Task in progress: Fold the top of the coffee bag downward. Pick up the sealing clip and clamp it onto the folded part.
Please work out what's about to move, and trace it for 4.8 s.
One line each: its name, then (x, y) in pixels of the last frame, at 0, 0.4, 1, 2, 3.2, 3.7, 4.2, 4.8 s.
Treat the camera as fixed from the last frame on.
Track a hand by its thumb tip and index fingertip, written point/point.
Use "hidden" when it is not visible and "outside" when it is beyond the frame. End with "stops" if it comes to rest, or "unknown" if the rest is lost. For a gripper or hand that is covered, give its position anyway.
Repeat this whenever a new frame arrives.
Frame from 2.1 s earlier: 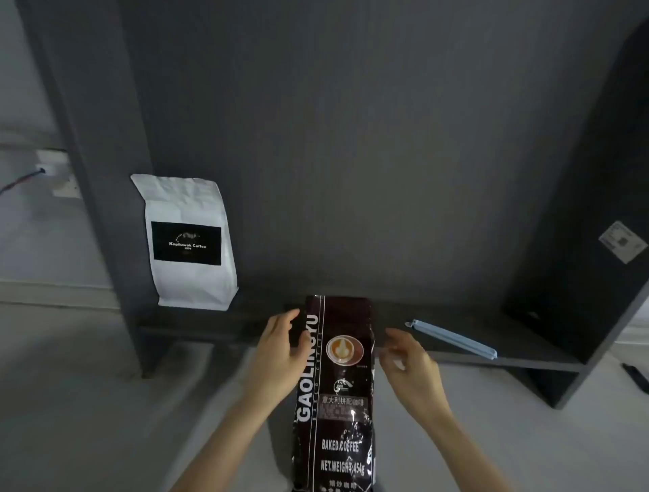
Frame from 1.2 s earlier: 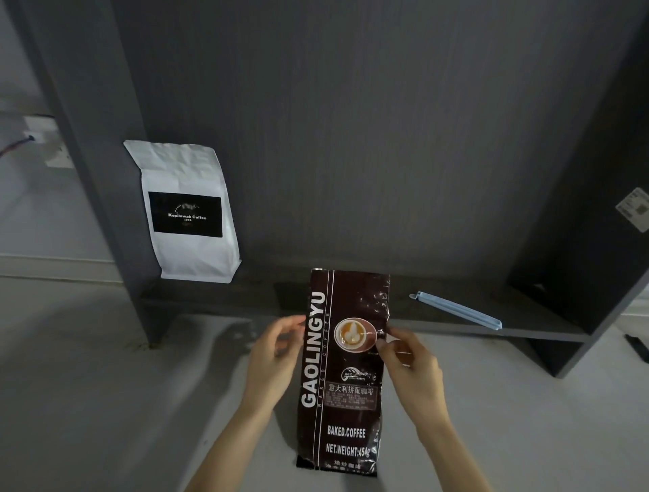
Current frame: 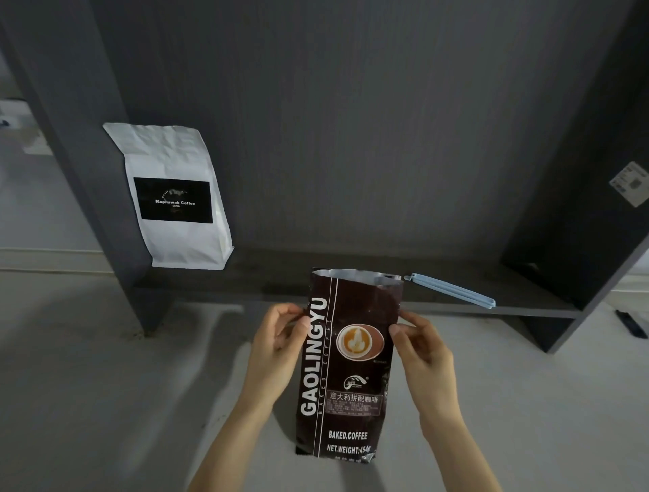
dark brown coffee bag: (347, 365) (348, 369) (346, 391) (346, 383) (351, 361) stops
light blue sealing clip: (451, 290) (451, 290) (451, 290) (451, 290) (445, 286) (436, 291) (397, 293) (376, 328)
left hand: (308, 318)/(309, 309) (312, 321)/(316, 308) (299, 338)/(316, 328) (321, 347)/(326, 330) (323, 331)/(328, 314) (326, 331)/(331, 312) (327, 330)/(328, 295) (328, 308)/(343, 307)
right hand: (392, 325)/(392, 312) (392, 330)/(384, 324) (401, 340)/(386, 337) (386, 351)/(383, 339) (449, 298)/(445, 276) (447, 300)/(438, 284) (407, 309)/(396, 290) (377, 336)/(368, 310)

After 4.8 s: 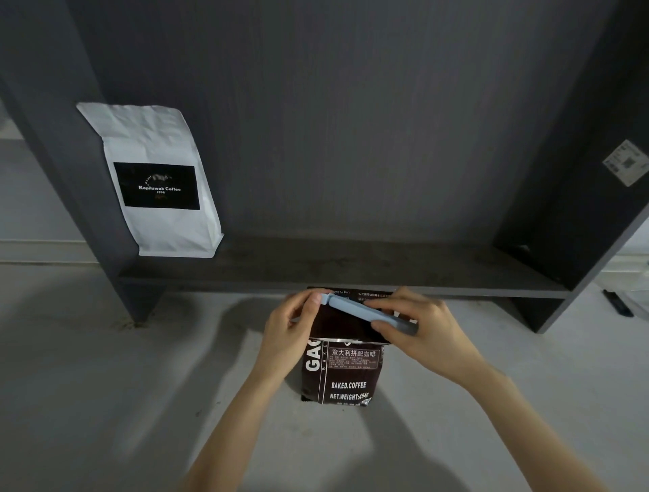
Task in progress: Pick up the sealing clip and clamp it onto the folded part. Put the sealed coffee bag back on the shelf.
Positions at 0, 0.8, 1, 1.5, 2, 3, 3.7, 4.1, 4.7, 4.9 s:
light blue sealing clip: (369, 313) (374, 317) (384, 312) (377, 284) (354, 306) (342, 307) (336, 311) (339, 311) (346, 298) (343, 294)
left hand: (321, 294)/(336, 293) (318, 289)/(334, 291) (322, 293)/(332, 281) (320, 309)/(310, 270) (319, 319)/(302, 278) (308, 307)/(310, 295) (310, 310)/(309, 305) (311, 308)/(311, 303) (320, 363)/(306, 308) (311, 376)/(299, 326)
right hand: (370, 321)/(360, 296) (381, 334)/(378, 327) (417, 317)/(408, 315) (412, 299)/(401, 294) (385, 301)/(377, 296) (366, 298)/(361, 280) (326, 304)/(330, 291) (329, 304)/(331, 289) (372, 357)/(385, 315) (373, 373)/(366, 338)

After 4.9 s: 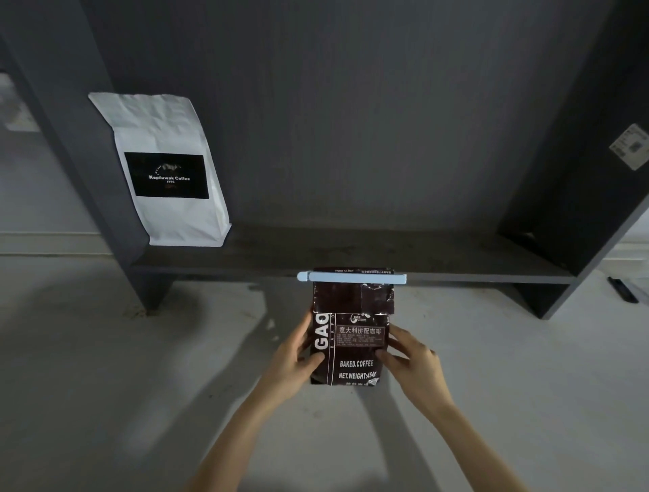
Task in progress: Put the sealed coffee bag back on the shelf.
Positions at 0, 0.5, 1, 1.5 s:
dark brown coffee bag: (351, 328) (332, 286) (265, 185) (262, 195)
light blue sealing clip: (352, 278) (331, 232) (261, 132) (258, 147)
left hand: (321, 358)/(307, 311) (301, 310)/(282, 255) (240, 210)/(224, 164) (237, 219)/(220, 179)
right hand: (381, 355)/(374, 322) (362, 304)/(355, 275) (295, 204)/(290, 181) (287, 211)/(284, 190)

